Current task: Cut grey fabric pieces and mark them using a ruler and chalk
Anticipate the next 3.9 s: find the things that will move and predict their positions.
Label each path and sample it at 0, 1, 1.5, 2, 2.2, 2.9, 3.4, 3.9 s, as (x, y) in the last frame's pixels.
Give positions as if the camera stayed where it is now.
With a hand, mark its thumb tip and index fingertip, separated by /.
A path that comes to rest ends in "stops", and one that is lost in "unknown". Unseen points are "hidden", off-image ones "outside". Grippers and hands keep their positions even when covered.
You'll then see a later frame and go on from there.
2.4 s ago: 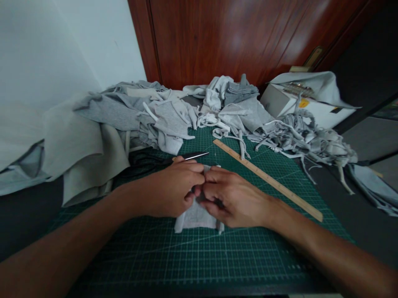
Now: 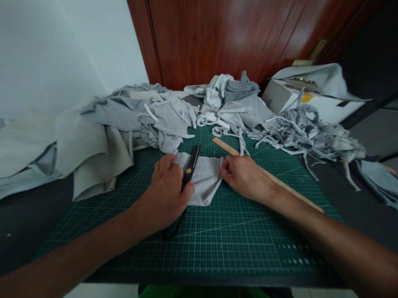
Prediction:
small grey fabric piece: (203, 178) (200, 182) (213, 186) (210, 189) (206, 182) (193, 187) (196, 204) (209, 185)
black tailor's scissors: (186, 177) (180, 184) (156, 214) stops
left hand: (189, 183)/(183, 184) (182, 189)/(173, 196) (214, 193)/(218, 186) (220, 214)/(221, 179) (199, 181)/(202, 164) (176, 179)/(182, 172) (199, 184)/(206, 186) (214, 192)/(217, 177)
right hand: (224, 169)/(225, 175) (230, 205)/(235, 214) (233, 204)/(233, 212) (219, 183)/(218, 176) (218, 188)/(218, 179) (215, 187)/(210, 174) (204, 198)/(210, 193) (217, 205)/(217, 181)

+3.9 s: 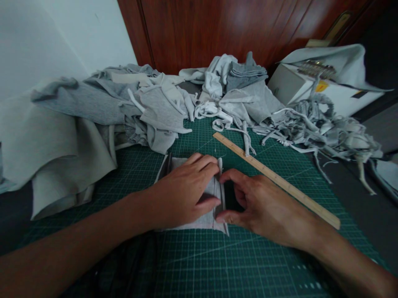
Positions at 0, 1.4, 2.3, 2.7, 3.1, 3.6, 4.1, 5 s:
small grey fabric piece: (210, 192) (205, 215) (212, 194) (208, 192) (209, 197) (213, 200) (213, 199) (174, 225)
wooden ruler: (271, 175) (271, 175) (271, 175) (271, 175) (271, 175) (266, 176) (276, 179) (222, 198)
left hand: (216, 201)/(220, 182) (216, 198)/(224, 177) (218, 212)/(226, 178) (211, 208)/(225, 179) (219, 221)/(228, 184) (225, 233)/(231, 178) (225, 234)/(232, 177) (222, 223)/(233, 185)
right hand: (220, 216)/(219, 186) (220, 217)/(219, 200) (218, 221)/(223, 179) (214, 214)/(224, 186) (226, 198)/(231, 179) (263, 179)/(272, 182) (256, 166)/(266, 179) (220, 180)/(222, 191)

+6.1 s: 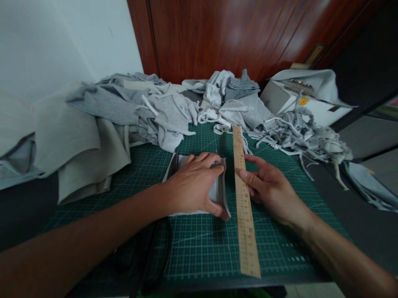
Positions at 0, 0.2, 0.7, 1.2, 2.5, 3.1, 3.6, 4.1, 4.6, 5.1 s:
small grey fabric piece: (216, 191) (216, 194) (218, 189) (195, 212) (193, 212) (217, 193) (213, 206) (216, 191) stops
wooden ruler: (243, 192) (241, 192) (239, 199) (236, 202) (229, 198) (233, 198) (234, 198) (258, 186) (264, 180) (260, 195)
left hand: (226, 221)/(226, 172) (227, 221)/(225, 186) (226, 207)/(229, 175) (229, 214)/(230, 147) (227, 216)/(230, 149) (228, 225)/(228, 157) (221, 193)/(222, 195) (222, 199)/(226, 194) (227, 208)/(230, 180) (228, 209)/(231, 174)
right hand: (236, 170)/(236, 160) (235, 170)/(235, 161) (231, 184)/(230, 165) (229, 183)/(232, 162) (225, 178)/(228, 185) (231, 183)/(230, 186) (229, 183)/(230, 186) (247, 165)/(246, 168) (248, 169)/(247, 174) (246, 201)/(253, 206)

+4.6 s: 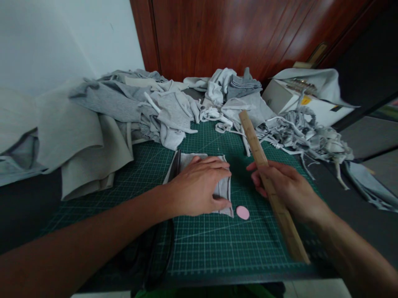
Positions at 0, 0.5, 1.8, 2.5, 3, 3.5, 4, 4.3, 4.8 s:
small grey fabric piece: (221, 188) (221, 188) (220, 185) (215, 165) (198, 181) (198, 184) stops
wooden ruler: (267, 178) (262, 193) (230, 205) (233, 206) (242, 204) (245, 195) (230, 199) (239, 206) (238, 208)
left hand: (229, 206)/(232, 178) (230, 207)/(233, 172) (230, 211)/(230, 152) (223, 210)/(217, 194) (242, 251)/(241, 217) (252, 276)/(259, 240) (264, 279)/(263, 236) (268, 289)/(263, 238) (263, 288)/(265, 248)
right hand: (250, 167)/(249, 172) (248, 199)/(255, 204) (222, 184)/(226, 170) (226, 188)/(229, 169) (231, 188)/(233, 168) (235, 169)/(234, 158) (218, 170)/(221, 169) (227, 171)/(232, 173) (231, 177)/(233, 178)

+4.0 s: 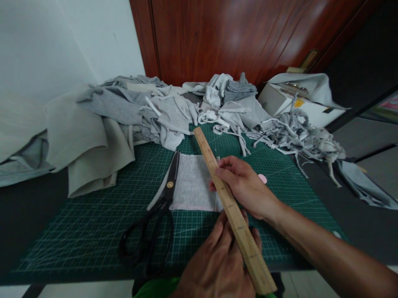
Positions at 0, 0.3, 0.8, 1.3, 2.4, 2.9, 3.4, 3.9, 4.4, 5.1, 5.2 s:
small grey fabric piece: (193, 183) (194, 182) (196, 184) (195, 185) (199, 206) (199, 203) (199, 204) (198, 205) (198, 205) (218, 197) (192, 169)
wooden ruler: (226, 195) (234, 202) (234, 204) (235, 198) (266, 202) (253, 202) (233, 150) (235, 184) (258, 200) (266, 188) (264, 189)
left hand: (258, 270)/(258, 230) (261, 280)/(258, 233) (257, 278)/(259, 242) (230, 251)/(228, 259) (228, 205)/(229, 174) (230, 210)/(229, 161) (229, 212)/(228, 160) (230, 214)/(229, 152) (230, 216)/(225, 153) (230, 211)/(221, 170) (231, 209)/(221, 192)
right hand: (214, 168)/(218, 168) (223, 169)/(228, 171) (227, 175)/(229, 176) (226, 174)/(229, 176) (259, 193)/(257, 190) (244, 176)/(243, 175) (227, 134)/(239, 126) (228, 167)/(234, 152) (252, 193)/(242, 165) (256, 169)/(252, 149) (252, 166)/(249, 150)

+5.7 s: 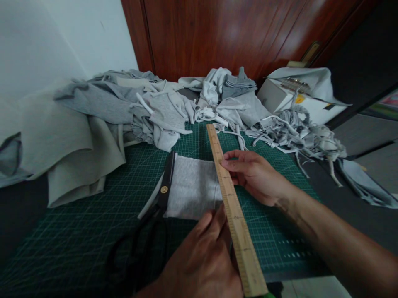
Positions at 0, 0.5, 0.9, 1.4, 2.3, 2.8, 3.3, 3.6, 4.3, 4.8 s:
small grey fabric piece: (192, 187) (191, 187) (194, 188) (196, 187) (195, 187) (194, 187) (195, 180) (197, 165) (190, 168) (188, 171)
wooden ruler: (229, 195) (217, 199) (228, 200) (230, 194) (230, 187) (228, 185) (225, 186) (228, 190) (231, 185) (222, 184)
left hand: (244, 271)/(248, 238) (251, 268)/(256, 236) (259, 273)/(260, 239) outside/(285, 296) (232, 286)/(233, 244) (226, 282)/(231, 249) unknown
right hand: (216, 164)/(222, 163) (214, 166)/(223, 167) (228, 169)/(234, 169) (229, 171)/(231, 169) (226, 164)/(227, 165) (224, 167)/(228, 158) (224, 166)/(222, 163) (224, 170)/(223, 162) (227, 166)/(229, 159) (227, 180)/(218, 172)

